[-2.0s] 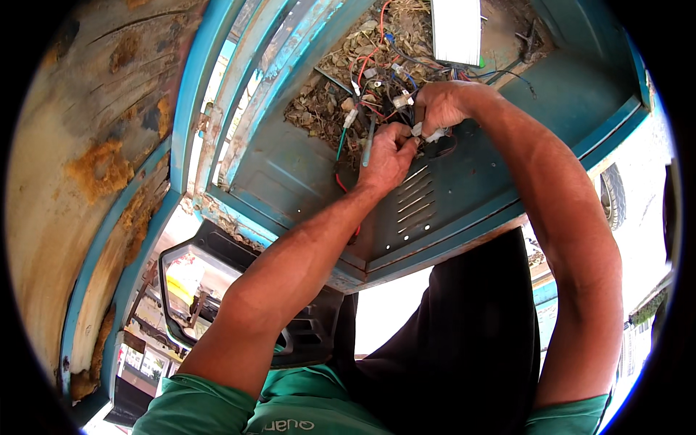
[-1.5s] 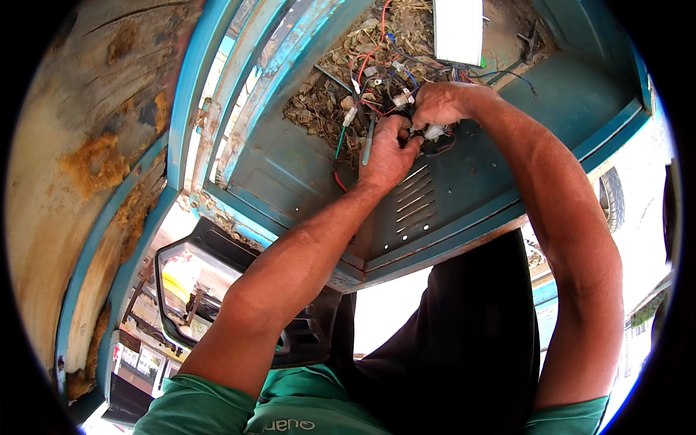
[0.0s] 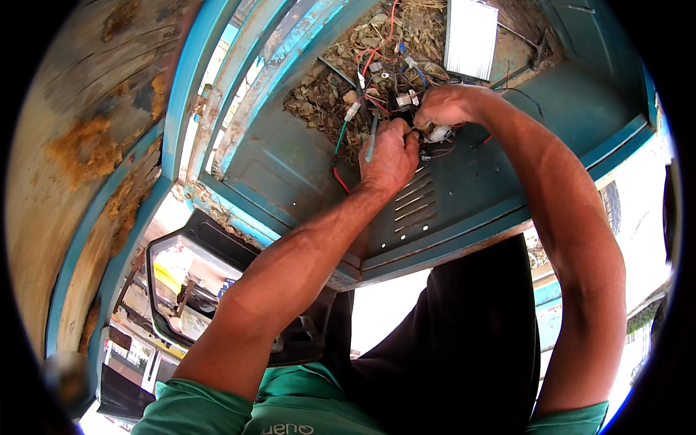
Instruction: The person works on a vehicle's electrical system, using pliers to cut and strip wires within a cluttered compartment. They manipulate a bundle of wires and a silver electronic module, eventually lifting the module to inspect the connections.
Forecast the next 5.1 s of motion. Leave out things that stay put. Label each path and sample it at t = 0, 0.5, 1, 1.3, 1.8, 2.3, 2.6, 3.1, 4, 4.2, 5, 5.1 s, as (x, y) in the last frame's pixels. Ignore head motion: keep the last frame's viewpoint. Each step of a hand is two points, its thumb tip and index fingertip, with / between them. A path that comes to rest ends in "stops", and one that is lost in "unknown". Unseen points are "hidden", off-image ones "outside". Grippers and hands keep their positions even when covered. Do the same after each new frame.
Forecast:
wire bundle with white connectors: (407, 109) (406, 106) (404, 105) (398, 105) (398, 103) (393, 104) (395, 105) (396, 106) (402, 104) (402, 104) (389, 95) (392, 102)
left hand: (414, 136)/(406, 135) (403, 141)/(398, 131) (404, 137)/(398, 126) (402, 130)/(400, 119) (403, 132)/(400, 121) (398, 129)/(395, 119) (399, 134)/(394, 124) (397, 135)/(399, 132) (410, 129)/(414, 129) (408, 130)/(412, 132) (399, 156)/(389, 134) (400, 169)/(393, 150)
right hand: (418, 123)/(434, 123) (420, 126)/(427, 128) (416, 133)/(426, 130) (411, 129)/(425, 127) (419, 134)/(423, 125) (413, 131)/(421, 124) (419, 132)/(423, 124) (417, 134)/(425, 126) (415, 115)/(430, 125) (417, 113)/(427, 111) (508, 178)/(518, 166) (503, 176)/(515, 163)

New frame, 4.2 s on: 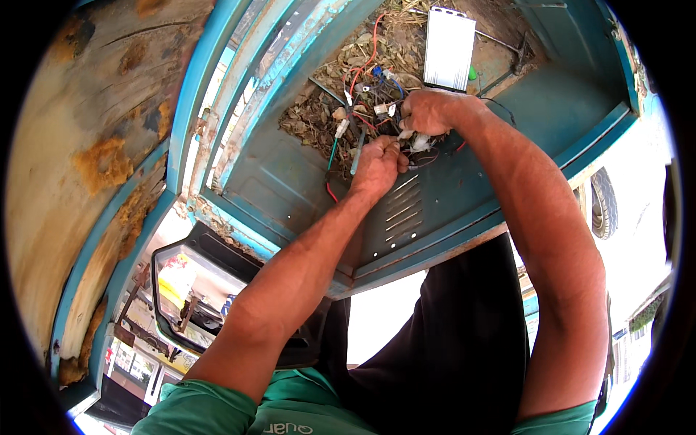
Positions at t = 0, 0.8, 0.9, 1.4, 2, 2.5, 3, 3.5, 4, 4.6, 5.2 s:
yellow-handled pliers: hidden hidden hidden hidden (390, 290) (390, 290) (390, 290) (399, 292) (411, 295) (449, 319) (528, 250)
wire bundle with white connectors: (391, 119) (382, 116) (386, 123) hidden hidden hidden hidden hidden hidden (380, 106) (380, 106)
left hand: (397, 143)/(402, 145) (389, 169)/(379, 148) (389, 181)/(383, 163) (407, 238)/(386, 205) (413, 233)/(380, 209) (408, 225)/(370, 194) (373, 196)/(337, 156) (387, 225)/(359, 190) (391, 233)/(376, 217) (422, 250)/(403, 228) (425, 253)/(407, 237)
right hand: (404, 126)/(414, 123) (486, 180)/(497, 168) (482, 178)/(494, 166) (412, 312)/(416, 308) (455, 276)/(453, 271) (428, 299)/(427, 295) (368, 288)/(380, 283) (366, 275)/(371, 273) (409, 301)/(415, 302) (455, 342)/(462, 332) (536, 311)/(561, 285)

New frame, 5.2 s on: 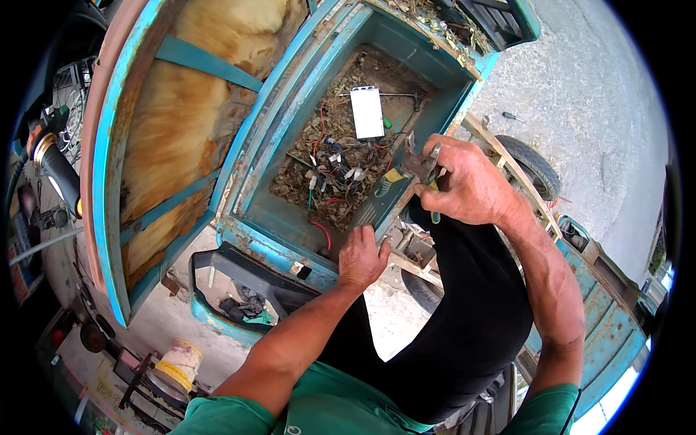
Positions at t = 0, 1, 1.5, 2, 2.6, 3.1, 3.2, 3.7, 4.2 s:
yellow-handled pliers: (411, 171) (326, 174) (339, 223) (341, 213) (347, 211) (348, 211) (346, 206) (346, 215) (349, 216)
left hand: (387, 243)/(370, 234) (336, 207)/(341, 207) (356, 270)/(366, 242) (345, 237)/(336, 229) (352, 231)/(343, 231) (363, 221)/(357, 235) (358, 212)/(361, 225) (357, 225)/(352, 237) (359, 227)/(351, 238)
right hand: (428, 189)/(430, 169) (348, 151)/(347, 154) (360, 179)/(361, 180) (359, 169)/(359, 172) (357, 172)/(364, 173) (355, 175)/(361, 176) (354, 175)/(358, 177) (361, 177)/(355, 179) (361, 178)/(356, 179)

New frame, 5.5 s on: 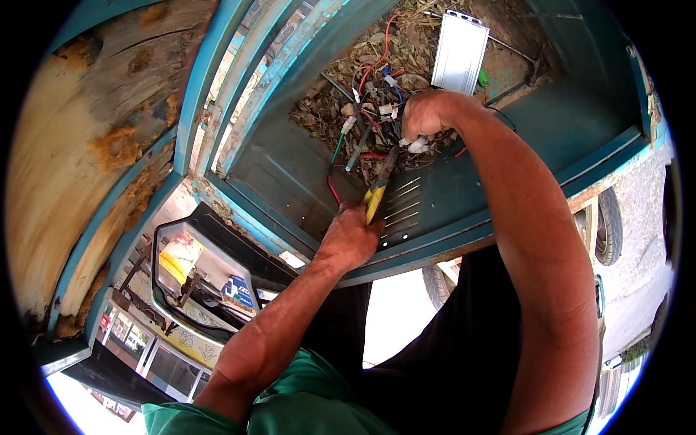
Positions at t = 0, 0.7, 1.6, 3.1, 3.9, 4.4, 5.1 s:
yellow-handled pliers: (380, 187) (380, 181) (377, 173) (365, 156) (386, 180) (365, 179) (384, 172)
left hand: (383, 221)/(365, 214) (371, 222)/(360, 199) (361, 207)/(361, 188) (341, 179)/(344, 165) (380, 195)/(378, 212) (358, 210)/(352, 200) (381, 200)/(390, 205)
right hand: (414, 141)/(417, 135) (421, 142)/(415, 136) (418, 136)/(414, 133) (418, 126)/(418, 125) (397, 126)/(414, 129) stops

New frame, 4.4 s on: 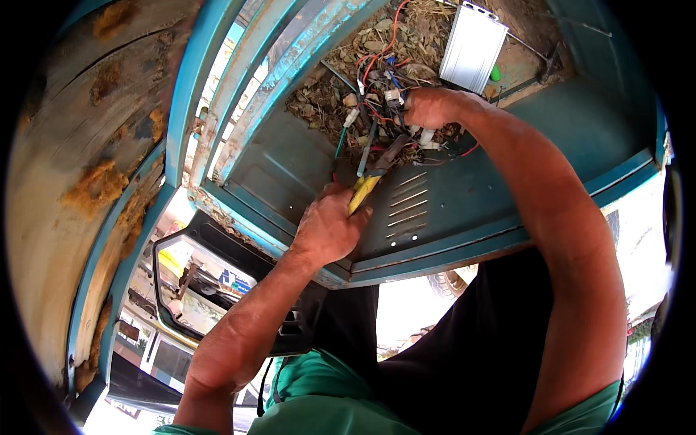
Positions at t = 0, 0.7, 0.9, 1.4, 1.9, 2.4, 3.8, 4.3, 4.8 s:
yellow-handled pliers: (372, 177) (392, 170) (391, 168) (400, 164) (398, 165) (400, 170) (396, 177) (398, 171) (406, 178)
left hand: (365, 210)/(358, 198) (389, 201)/(397, 204) (390, 198)/(398, 201) (388, 182)/(412, 193) (383, 181)/(412, 191) (400, 189)/(402, 200) (397, 220)/(402, 209) (400, 210)/(409, 199) (416, 205)/(414, 203)
right hand: (405, 121)/(419, 121) (406, 119)/(419, 116) (403, 115)/(422, 118) (406, 115)/(428, 121) (404, 120)/(419, 122) (402, 119)/(412, 118) (423, 131)/(419, 126) (418, 128)/(419, 126) (434, 146)/(443, 143)

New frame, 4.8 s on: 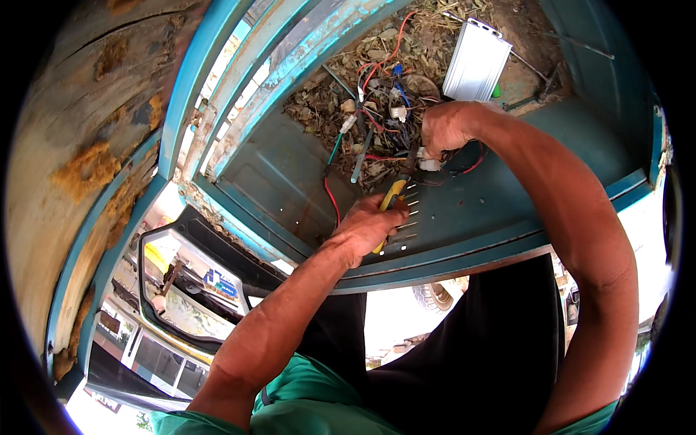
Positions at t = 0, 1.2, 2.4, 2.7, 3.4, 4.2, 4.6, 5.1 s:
yellow-handled pliers: (398, 188) (389, 178) (393, 181) (392, 184) (382, 175) (384, 177) (388, 179) (369, 186)
wire bundle with white connectors: (405, 125) (398, 126) (393, 126) (391, 126) (390, 122) (396, 126) (396, 121) (401, 130)
left hand: (406, 215)/(405, 213) (400, 205)/(391, 201) (395, 195)/(404, 205) (387, 192)/(402, 208) (382, 183)/(391, 200) (394, 199)/(388, 207) (394, 201)/(396, 205) (383, 205)/(383, 208)
right hand: (428, 157)/(436, 155) (411, 157)/(432, 167) (411, 153)/(415, 150) (412, 152)/(409, 144) (404, 149)/(405, 134) (410, 140)/(418, 136) (405, 125)/(422, 126) (417, 146)/(435, 144)

